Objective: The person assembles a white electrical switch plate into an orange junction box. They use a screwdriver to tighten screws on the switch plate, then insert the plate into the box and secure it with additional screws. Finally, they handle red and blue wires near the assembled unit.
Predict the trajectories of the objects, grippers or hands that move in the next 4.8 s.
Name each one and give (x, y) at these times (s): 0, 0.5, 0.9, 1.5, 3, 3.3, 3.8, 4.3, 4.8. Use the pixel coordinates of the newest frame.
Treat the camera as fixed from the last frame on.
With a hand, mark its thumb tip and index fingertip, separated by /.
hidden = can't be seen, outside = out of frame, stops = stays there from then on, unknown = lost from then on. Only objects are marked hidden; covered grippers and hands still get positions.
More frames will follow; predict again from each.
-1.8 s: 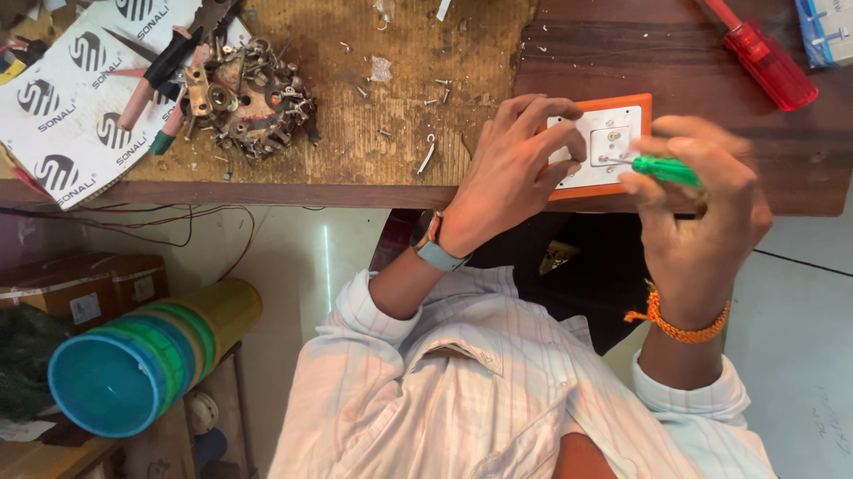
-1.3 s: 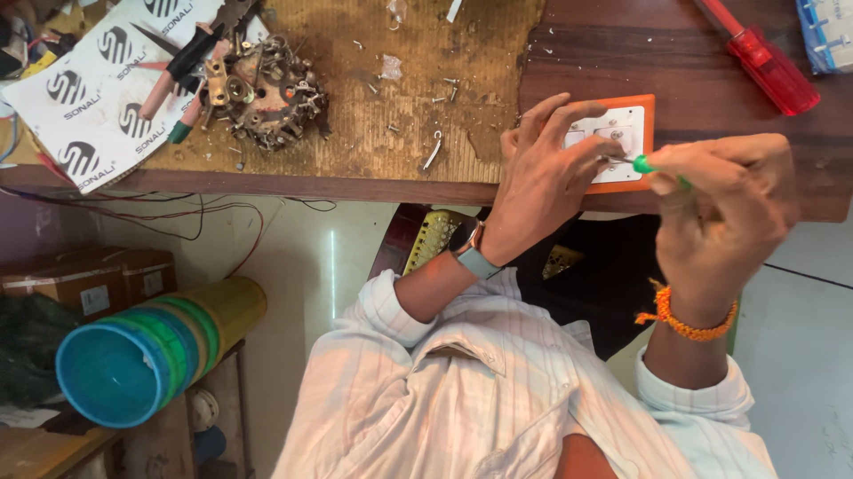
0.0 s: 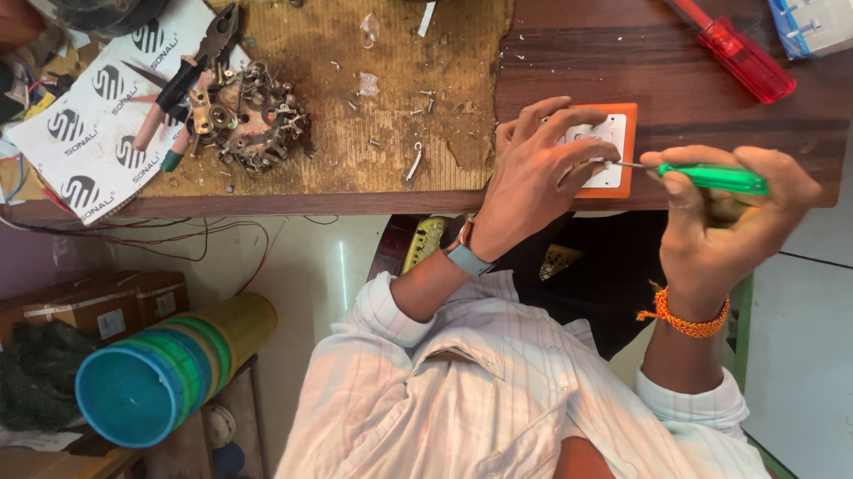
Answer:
green-handled screwdriver: (690, 174) (649, 160) (634, 181) (650, 159) (576, 175) (581, 155) (710, 109) (652, 143) (640, 146)
left hand: (595, 168)/(608, 159) (593, 165)/(605, 157) (598, 165)/(608, 150) (601, 175)/(597, 146) (578, 178)/(597, 153) (580, 161)/(568, 142) (567, 180)/(574, 142) stops
right hand: (665, 168)/(734, 162) (627, 181)/(681, 150) (615, 170)/(633, 151) (641, 163)/(696, 123) (566, 196)/(574, 145) (568, 160)/(586, 136) (730, 115)/(747, 87) (644, 162)/(726, 88) (621, 151)/(684, 108)

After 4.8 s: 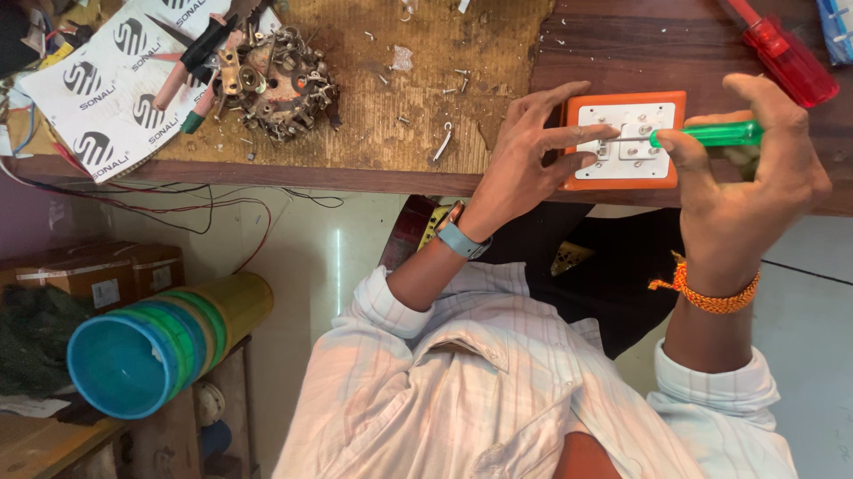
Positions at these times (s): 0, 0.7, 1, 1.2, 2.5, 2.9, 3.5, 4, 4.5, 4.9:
green-handled screwdriver: (682, 136) (633, 144) (621, 162) (632, 175) (842, 146) outside outside (819, 125) (828, 121) outside
orange junction box with white switch plate: (622, 141) (622, 140) (624, 137) (622, 139) (632, 124) (636, 133) (633, 140) (652, 132) (650, 127) (647, 115)
left hand: (592, 166)/(612, 133) (594, 162)/(611, 130) (595, 159)/(611, 127) (595, 161)/(612, 129) (583, 141)/(599, 123) (601, 138)/(612, 121) (574, 183)/(633, 139) (608, 133)/(645, 118) (613, 126)/(642, 114) (638, 137)/(637, 96)
right hand: (662, 140)/(734, 98) (622, 147)/(636, 96) (633, 128)/(634, 86) (625, 154)/(647, 117) (824, 159)/(784, 148) (791, 151)/(796, 134) (803, 135)/(807, 129) (719, 142)/(729, 130) (717, 154)/(714, 147) (710, 141)/(707, 129)

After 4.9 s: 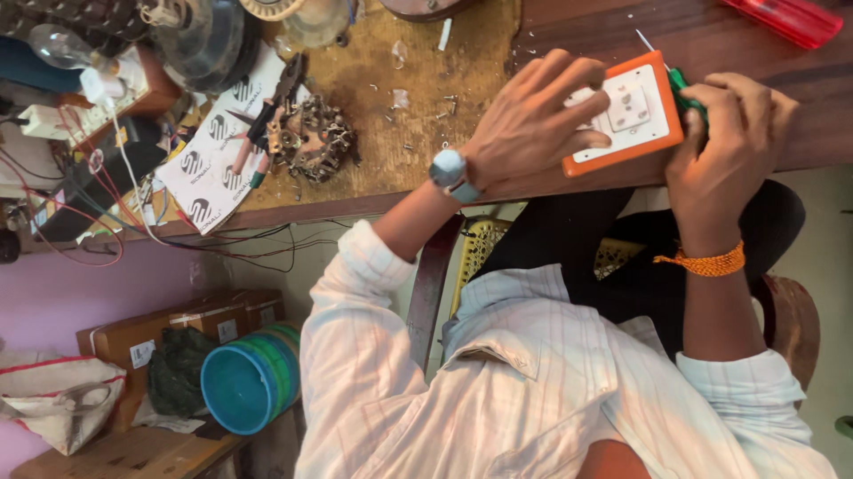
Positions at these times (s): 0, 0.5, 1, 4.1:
green-handled screwdriver: (677, 82) (634, 78) (634, 78) (674, 62)
orange junction box with white switch plate: (616, 114) (595, 114) (604, 114) (584, 105)
left hand: (613, 136)/(601, 100) (558, 133)/(560, 105) (569, 125)/(574, 110) unknown
right hand: (695, 125)/(690, 115) (649, 121)/(658, 113) (598, 123)/(606, 121) (694, 77)/(694, 71)

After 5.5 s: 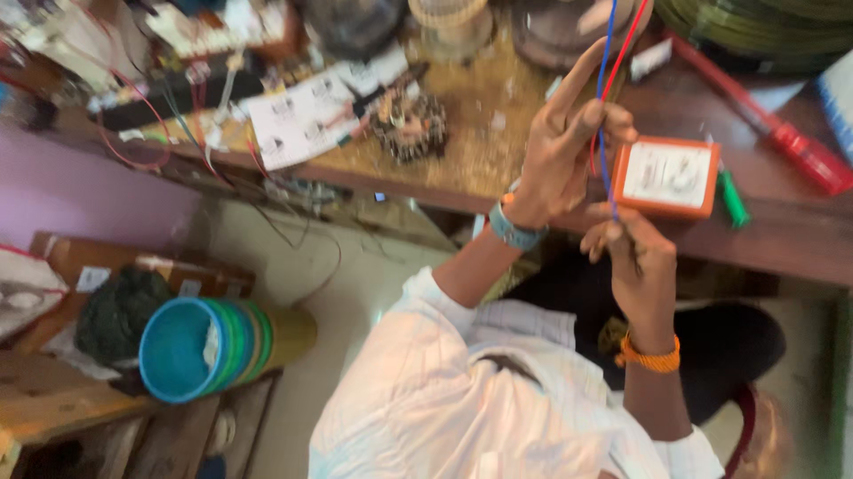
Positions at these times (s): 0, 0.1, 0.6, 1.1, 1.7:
red and blue wires: (606, 87) (609, 96) (628, 130) (635, 135) (629, 132)
left hand: (593, 116)/(602, 69) (593, 119)/(613, 89) (611, 141)/(640, 127) (615, 152)/(640, 143) (614, 138)/(640, 125)
right hand: (604, 242)/(589, 235) (610, 241)/(596, 241) (627, 200)/(640, 193) (603, 187)/(611, 182) (581, 203)/(582, 206)

